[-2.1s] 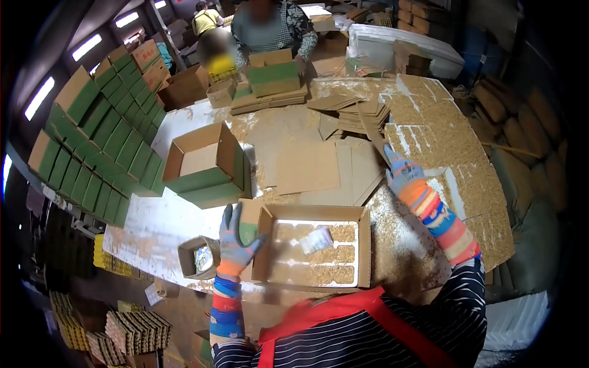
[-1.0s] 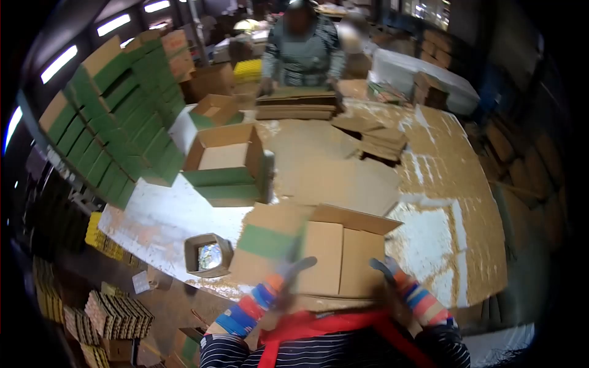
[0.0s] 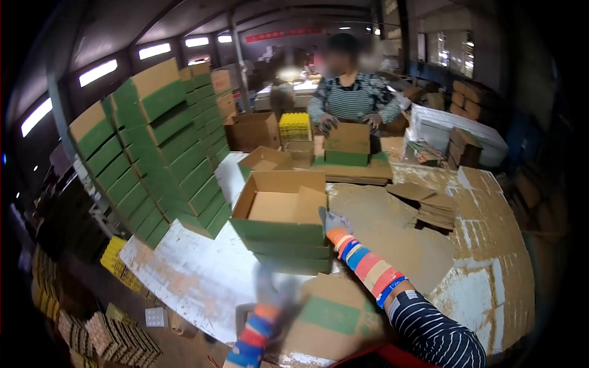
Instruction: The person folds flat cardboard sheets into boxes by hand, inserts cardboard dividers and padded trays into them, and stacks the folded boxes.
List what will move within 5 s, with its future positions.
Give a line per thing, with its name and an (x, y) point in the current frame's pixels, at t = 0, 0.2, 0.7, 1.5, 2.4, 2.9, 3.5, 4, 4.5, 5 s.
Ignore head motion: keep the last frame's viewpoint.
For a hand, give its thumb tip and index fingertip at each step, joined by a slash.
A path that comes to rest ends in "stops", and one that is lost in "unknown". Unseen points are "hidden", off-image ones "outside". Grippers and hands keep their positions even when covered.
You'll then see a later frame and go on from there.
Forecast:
green and brown cardboard box: (336, 320) (362, 323) (423, 334) (395, 326) (391, 309) (375, 324) (374, 323) (376, 324) (375, 330) (381, 327)
white foam tray with husk padding: (519, 317) (519, 317) (519, 317) (519, 317) (519, 317) (520, 318) (456, 329) (491, 275) (406, 340) (381, 340)
left hand: (291, 286)/(277, 267) (330, 358)/(345, 333) (360, 344)/(374, 326) (343, 323)/(340, 302) (332, 344)/(327, 329) (328, 296)/(332, 278) (333, 290)/(339, 277) (341, 297)/(338, 283) (335, 299)/(334, 294) (336, 297)/(334, 292)
right hand: (320, 215)/(328, 213) (346, 280)/(352, 264) (419, 328)/(417, 307) (416, 330)/(406, 314) (420, 333)/(436, 298) (495, 313)/(503, 309) (463, 326)/(473, 315) (505, 265)/(497, 255) (409, 323)/(389, 303) (386, 329)/(387, 317)

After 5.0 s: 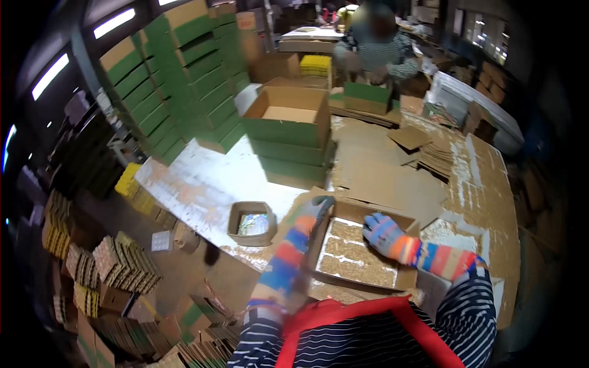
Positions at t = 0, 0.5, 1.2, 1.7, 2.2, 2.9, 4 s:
green and brown cardboard box: (363, 248) (356, 256) (356, 256) (357, 249) (358, 253) (375, 94) (285, 93)
green and brown cardboard box: (304, 216) (304, 216) (304, 216) (304, 216) (304, 216) (304, 216) (347, 234)
cardboard divider sheet: hidden (429, 190) (400, 181) (364, 249) (372, 258) (386, 88) (282, 91)
small colorful packet: hidden (252, 220) (394, 243) hidden hidden hidden hidden
left hand: (324, 202)/(324, 200) (254, 224)/(249, 221) (340, 231)/(336, 200) (314, 231)/(317, 221) (330, 251)/(322, 240) (239, 126)/(238, 119) (337, 261)/(343, 245)
right hand: (365, 244)/(368, 232) (382, 211)/(379, 206) (408, 182)/(417, 158) (369, 276)/(360, 270) (402, 267)/(397, 258) (378, 114)/(369, 111) (373, 268)/(372, 252)

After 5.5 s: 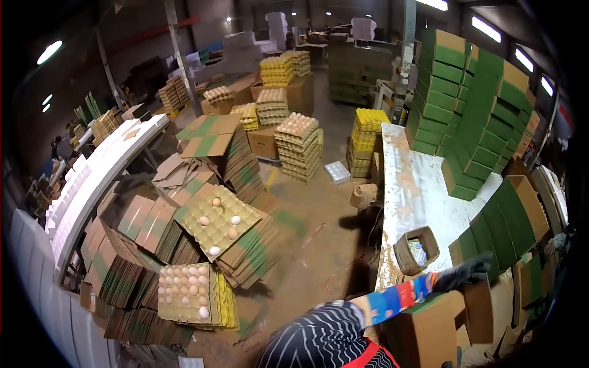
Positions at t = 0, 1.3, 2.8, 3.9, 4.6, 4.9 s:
green and brown cardboard box: (437, 327) (447, 349) (434, 345) stops
cardboard divider sheet: hidden hidden hidden (479, 349) (479, 349) (462, 362)
left hand: (465, 303)/(478, 274) (449, 314)/(470, 293) (451, 312)/(463, 297) (424, 244)/(422, 235) (411, 253)/(413, 244) (415, 246)/(417, 238)
right hand: (444, 366)/(448, 354) outside unknown

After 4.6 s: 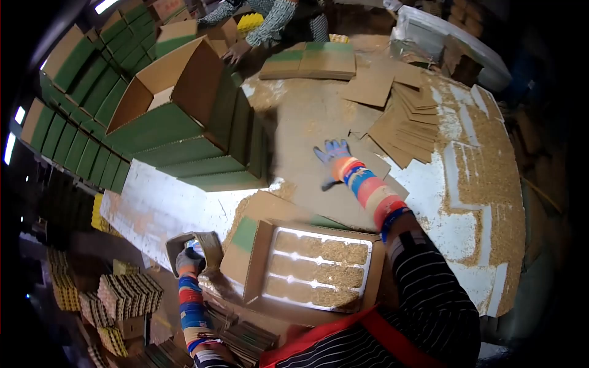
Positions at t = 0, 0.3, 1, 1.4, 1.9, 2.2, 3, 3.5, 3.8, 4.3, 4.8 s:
green and brown cardboard box: (315, 269) (315, 269) (314, 274) (318, 255) (322, 267) (319, 269) (221, 11) (150, 73) stops
green and brown cardboard box: (247, 235) (247, 235) (247, 235) (247, 235) (247, 235) (247, 235) (247, 235) (247, 235) (302, 253) (313, 279) (302, 271)
cardboard divider sheet: (354, 189) (369, 191) (409, 241) (299, 275) (317, 265) (337, 272) outside (153, 67) (153, 67) hidden hidden
small colorful packet: (194, 250) (192, 251) (353, 278) hidden hidden hidden hidden hidden hidden hidden hidden
left hand: (201, 256)/(193, 249) (191, 254)/(185, 249) (257, 283)/(259, 266) (254, 259)/(262, 246) (278, 272)/(266, 256) (287, 271)/(273, 242) (137, 135)/(130, 126) (149, 159)/(121, 159) (278, 308)/(287, 296) (267, 319)/(280, 299) (267, 290)/(275, 254)
right hand: (321, 185)/(318, 145) (386, 195)/(405, 166) (426, 242)/(433, 227) (346, 299)/(338, 297) (380, 260)/(386, 242) (351, 281)/(353, 264) (279, 77)/(261, 74) (250, 96)/(245, 78) (320, 283)/(331, 255) (366, 307)/(366, 288) (358, 322)/(372, 313)

